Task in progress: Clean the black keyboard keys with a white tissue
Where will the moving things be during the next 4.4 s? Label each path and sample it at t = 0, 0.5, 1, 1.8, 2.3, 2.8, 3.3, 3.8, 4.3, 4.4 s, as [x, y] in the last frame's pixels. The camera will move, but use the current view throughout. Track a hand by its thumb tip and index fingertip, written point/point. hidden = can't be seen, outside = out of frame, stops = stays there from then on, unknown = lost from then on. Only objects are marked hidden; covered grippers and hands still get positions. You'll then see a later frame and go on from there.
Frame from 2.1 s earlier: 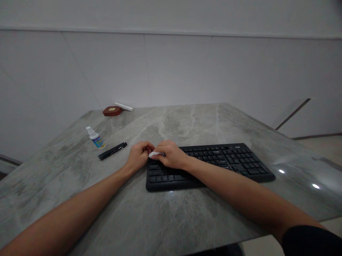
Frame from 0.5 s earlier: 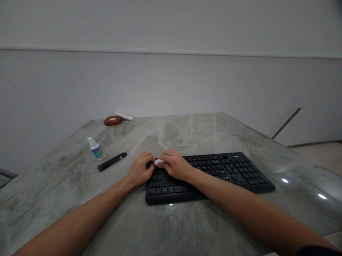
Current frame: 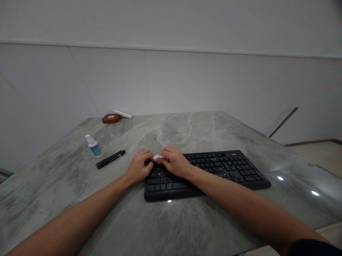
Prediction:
white tissue: [158, 158] [160, 159] [162, 157] [161, 157] [163, 160] [159, 157] [160, 154] [162, 153] stops
left hand: [153, 161]/[153, 165] [152, 162]/[154, 165] [153, 163]/[158, 165] [152, 163]/[157, 165] [153, 163]/[158, 164] [159, 161]/[159, 160] [152, 155]/[151, 155] [160, 162]/[159, 156] [158, 159]/[159, 156] [153, 156]/[156, 153]
right hand: [156, 161]/[157, 161] [158, 161]/[161, 163] [162, 157]/[165, 161] [160, 157]/[162, 160] [161, 158]/[159, 160] [158, 160]/[155, 151] [157, 160]/[159, 160] [159, 155]/[162, 161] [159, 154]/[158, 152] [161, 152]/[161, 152]

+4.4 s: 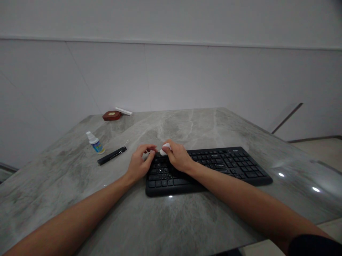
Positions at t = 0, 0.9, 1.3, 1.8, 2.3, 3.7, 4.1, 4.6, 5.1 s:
white tissue: [165, 149] [165, 154] [164, 156] stops
left hand: [154, 152]/[157, 149] [152, 156]/[158, 158] [152, 156]/[157, 158] [152, 156]/[157, 158] [153, 156]/[157, 157] [150, 157]/[156, 160] stops
right hand: [162, 148]/[162, 148] [162, 153]/[164, 156] [161, 154]/[164, 157] [159, 155]/[159, 155] [160, 154]/[159, 153] [159, 159]/[157, 158] [160, 160]/[159, 160] [162, 157]/[161, 158] [160, 157]/[159, 157]

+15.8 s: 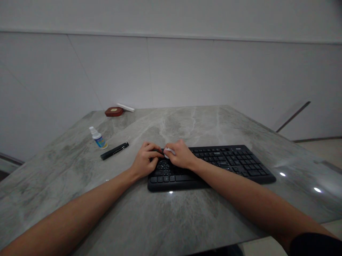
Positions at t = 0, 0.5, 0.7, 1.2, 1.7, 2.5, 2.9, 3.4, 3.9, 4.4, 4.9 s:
white tissue: [168, 151] [168, 149] [168, 151] [168, 150] [167, 152] [167, 151] [173, 146] [169, 151] [167, 149] [169, 152] [170, 151]
right hand: [165, 150]/[166, 155] [165, 150]/[166, 154] [165, 150]/[167, 155] [164, 149]/[166, 153] [164, 151]/[165, 154] [164, 151]/[165, 154] [169, 143]/[170, 150] [166, 150]/[167, 155] [165, 150]/[166, 154] [166, 152]/[169, 154] [167, 149]/[168, 151]

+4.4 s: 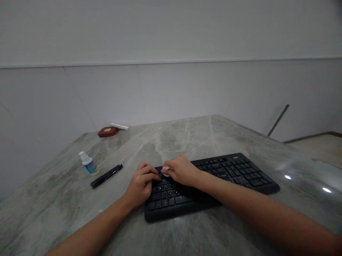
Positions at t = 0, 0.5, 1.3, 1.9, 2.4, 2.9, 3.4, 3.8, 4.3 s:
left hand: [151, 177]/[163, 181] [152, 175]/[162, 181] [152, 175]/[162, 181] [151, 175]/[162, 181] [159, 178]/[168, 178] stops

